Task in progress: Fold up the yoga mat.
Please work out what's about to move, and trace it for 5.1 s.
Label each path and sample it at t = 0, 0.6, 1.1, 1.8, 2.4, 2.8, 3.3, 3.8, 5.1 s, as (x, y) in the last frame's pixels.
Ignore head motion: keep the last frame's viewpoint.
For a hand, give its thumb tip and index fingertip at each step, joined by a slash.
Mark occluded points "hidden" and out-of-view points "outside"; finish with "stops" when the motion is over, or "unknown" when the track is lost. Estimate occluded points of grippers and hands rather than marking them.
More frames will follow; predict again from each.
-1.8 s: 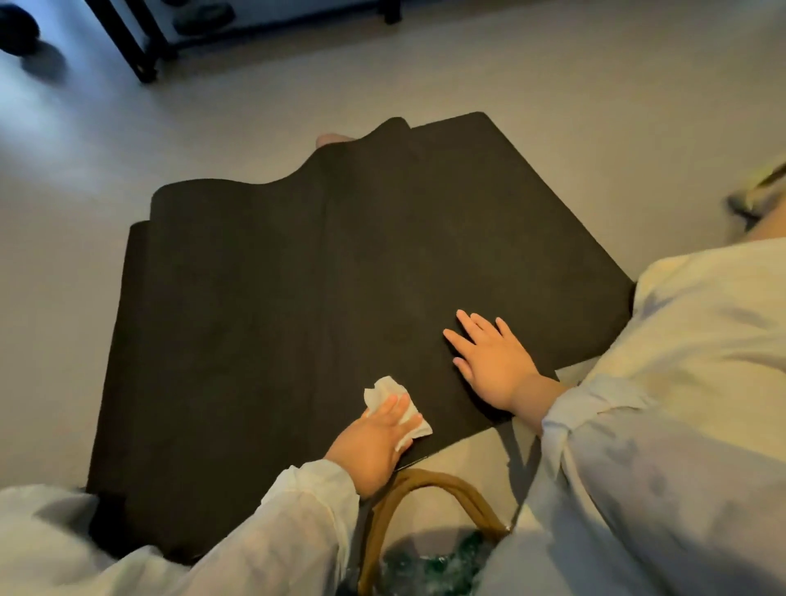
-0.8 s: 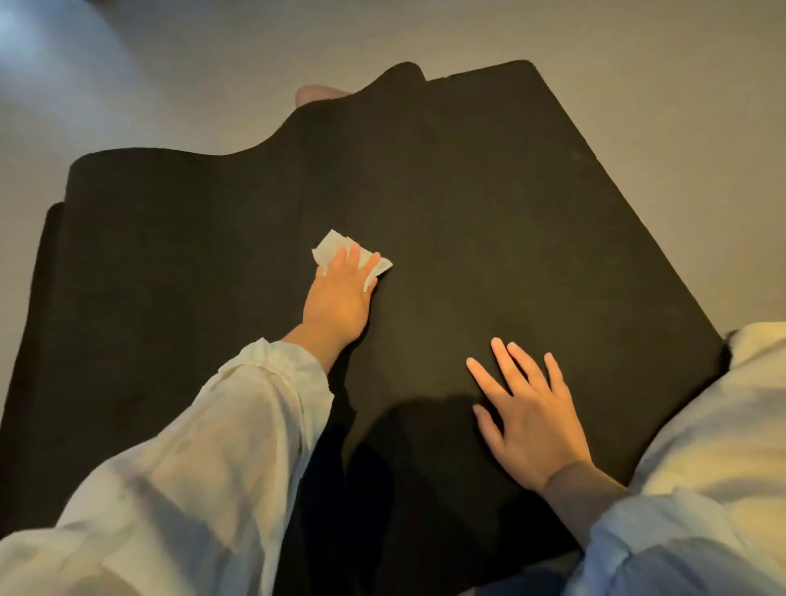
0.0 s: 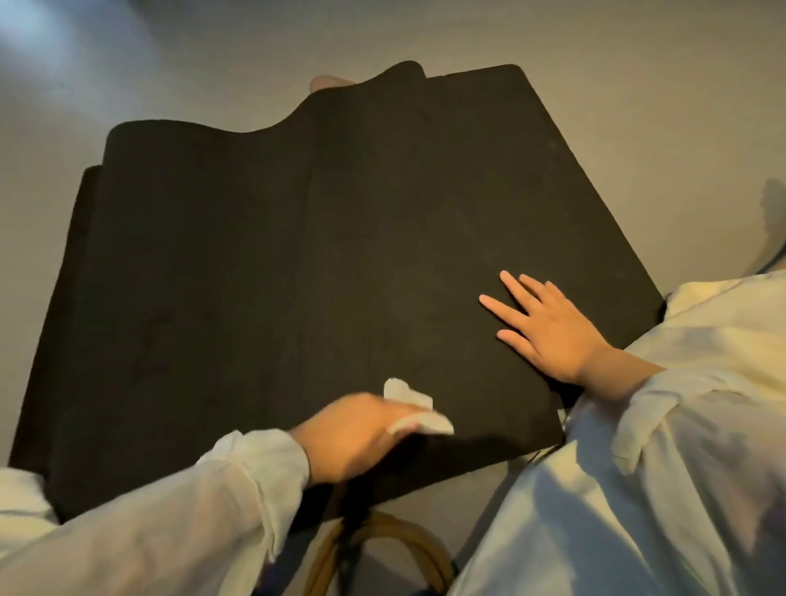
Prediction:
black yoga mat: (338, 276) (338, 276) (338, 276) (338, 276) (338, 276) (338, 276) (338, 276) (338, 276) (326, 289)
white cleaning wipe: (415, 408) (365, 212) (470, 398) (398, 190) (504, 358) (468, 233) (448, 213) (502, 331) (327, 383)
left hand: (429, 427)/(462, 421) (382, 224)/(383, 202) (476, 435)/(500, 405) (418, 199)/(414, 175) (515, 384)/(525, 362) (461, 224)/(463, 224) (463, 239)/(453, 213) (509, 351)/(535, 325) (338, 390)/(357, 369)
right hand: (491, 328)/(479, 293) (491, 321)/(486, 314) (493, 325)/(484, 289) (499, 317)/(507, 276) (518, 304)/(504, 280) (516, 312)/(505, 283) (535, 304)/(505, 278) (541, 313)/(519, 274) (423, 386)/(402, 314)

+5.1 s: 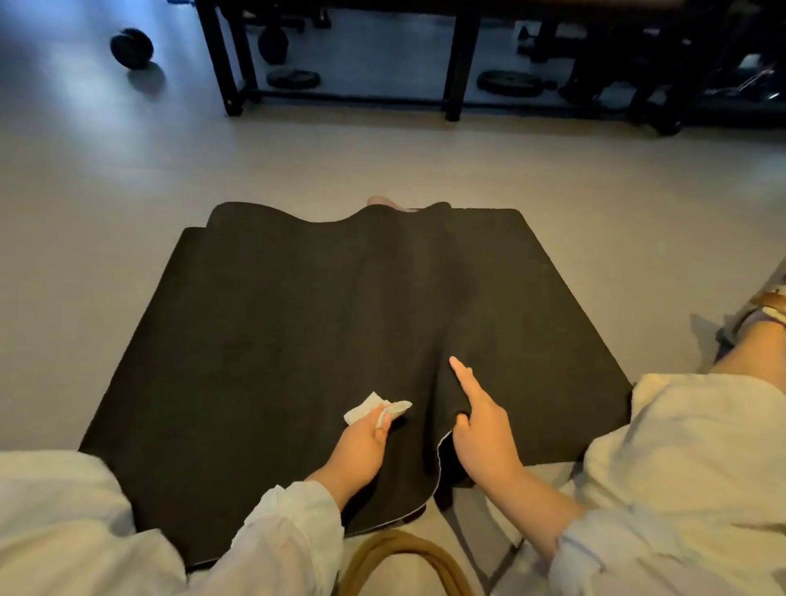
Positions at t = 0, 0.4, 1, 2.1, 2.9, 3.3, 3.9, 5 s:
black yoga mat: (356, 350) (382, 344) stops
white cleaning wipe: (375, 410) (241, 370) (117, 406) (103, 385) (152, 284) (162, 312) (103, 433) (162, 378)
left hand: (386, 415)/(398, 405) (225, 372)/(246, 365) (99, 414)/(124, 435) (119, 389)/(131, 363) (133, 397)/(132, 363) (123, 418)/(134, 392) (105, 395)/(120, 383) (110, 393)/(132, 345)
right hand: (460, 412)/(450, 355) (303, 386)/(273, 324) (211, 505)/(178, 427) (312, 511)/(278, 467) (171, 288)/(168, 285) (164, 321)/(157, 325) (97, 451)/(107, 468) (185, 388)/(153, 358)

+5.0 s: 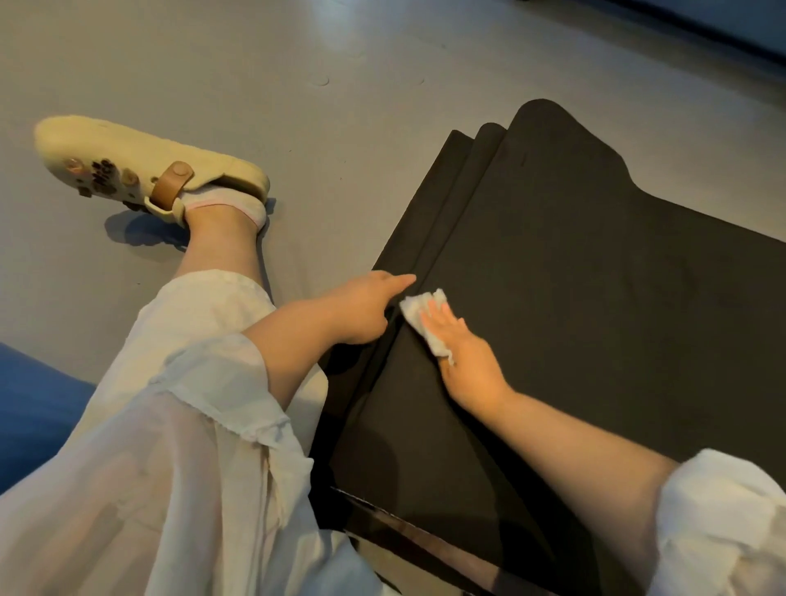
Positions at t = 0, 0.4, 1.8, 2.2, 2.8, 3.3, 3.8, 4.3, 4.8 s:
white cleaning wipe: (426, 320) (390, 507) (593, 249) (508, 333) (562, 416) (570, 304) (495, 538) (556, 474) (580, 378)
left hand: (383, 314)/(414, 268) (383, 336)/(432, 306) (409, 407)/(454, 332) (440, 370)/(458, 314) (440, 434)/(491, 351) (436, 433)/(484, 353) (432, 429)/(484, 349) stops
right hand: (443, 343)/(429, 293) (397, 510)/(364, 489) (617, 271)/(602, 246) (517, 359)/(489, 324) (557, 422)/(531, 420) (581, 335)/(555, 295) (513, 569)/(473, 522) (556, 478)/(564, 423) (586, 415)/(567, 381)

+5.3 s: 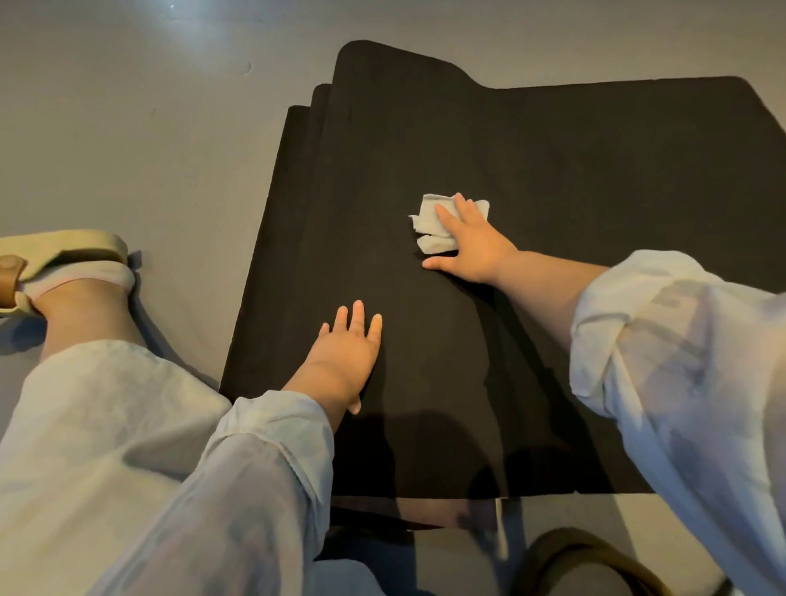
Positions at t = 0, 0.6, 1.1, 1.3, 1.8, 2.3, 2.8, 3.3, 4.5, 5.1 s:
white cleaning wipe: (446, 221) (418, 397) (506, 282) (520, 211) (467, 253) (484, 462) (507, 205) (492, 367) (518, 347) (578, 432)
left hand: (344, 398)/(374, 309) (345, 402)/(373, 310) (411, 407)/(438, 310) (408, 404)/(436, 316) (407, 407)/(434, 320) (404, 407)/(439, 308) (407, 402)/(449, 314) (403, 401)/(448, 314) (401, 400)/(447, 313) (522, 390)/(521, 338)
right hand: (425, 258)/(436, 206) (437, 427)/(397, 404) (522, 310)/(498, 265) (522, 229)/(510, 195) (469, 278)/(448, 245) (510, 515)/(462, 478) (502, 224)/(488, 192) (493, 401)/(472, 354) (524, 376)/(501, 325) (587, 419)/(564, 407)

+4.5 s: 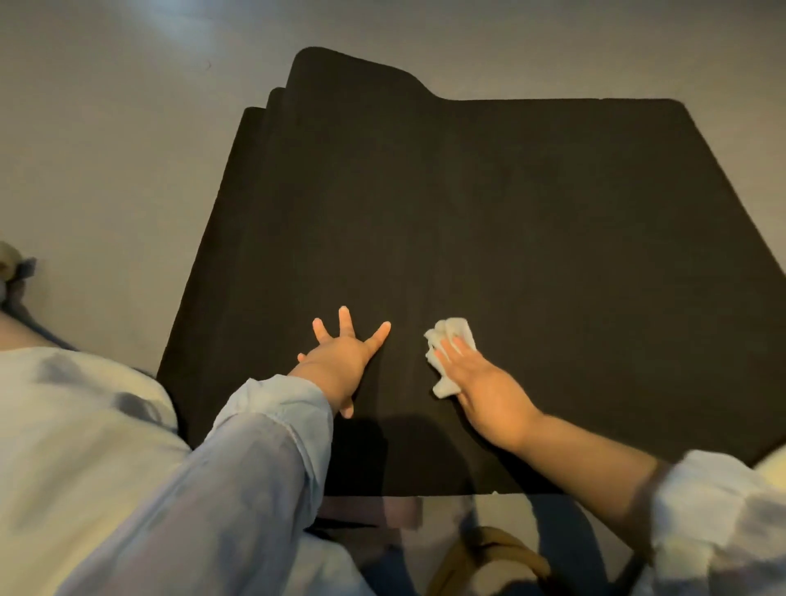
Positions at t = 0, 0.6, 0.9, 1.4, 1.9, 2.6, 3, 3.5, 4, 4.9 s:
black yoga mat: (448, 283) (448, 283) (448, 283) (448, 283) (448, 283) (448, 283) (448, 283) (448, 283) (469, 284) (489, 286)
white cleaning wipe: (451, 354) (493, 438) (515, 428) (507, 382) (484, 261) (466, 245) (472, 344) (472, 439) (518, 425) (488, 218)
left hand: (336, 405)/(387, 319) (442, 397)/(445, 346) (546, 409)/(536, 388) (514, 392)/(510, 371) (469, 257)/(473, 258) (452, 263)/(466, 228) (457, 364)/(478, 319) (460, 473)/(486, 417) (491, 424)/(496, 398) (501, 228)/(486, 195)
right hand: (456, 382)/(434, 333) (501, 425)/(483, 414) (506, 417)/(491, 388) (537, 339)/(520, 346) (575, 375)/(582, 337) (569, 384)/(570, 362) (570, 377)/(577, 340) (565, 464)/(577, 382) (591, 465)/(577, 439) (616, 384)/(637, 349)

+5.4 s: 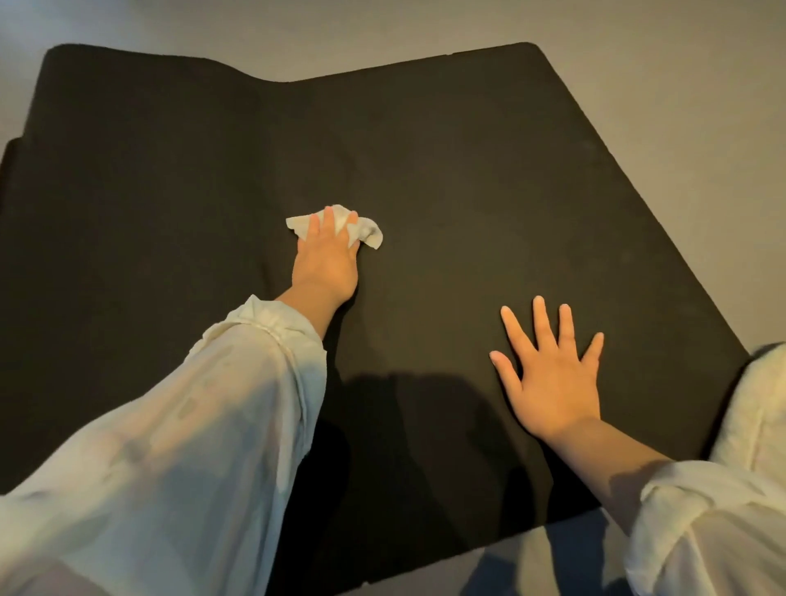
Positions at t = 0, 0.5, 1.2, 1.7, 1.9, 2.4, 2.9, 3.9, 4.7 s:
white cleaning wipe: (336, 229) (389, 426) (368, 215) (410, 290) (443, 387) (424, 450) (610, 350) (403, 203) (442, 405)
left hand: (350, 237)/(349, 209) (393, 466)/(414, 423) (371, 226)/(364, 188) (425, 310)/(430, 275) (448, 434)/(452, 416) (381, 463)/(393, 405) (428, 511)/(394, 386) (376, 449)/(359, 342) (376, 442)/(363, 350)
right hand: (496, 348)/(506, 302) (497, 349)/(508, 306) (556, 374)/(566, 333) (555, 372)/(563, 331) (556, 374)/(565, 335) (402, 498)/(397, 435) (615, 379)/(609, 343) (402, 223)/(399, 194) (445, 430)/(426, 416)

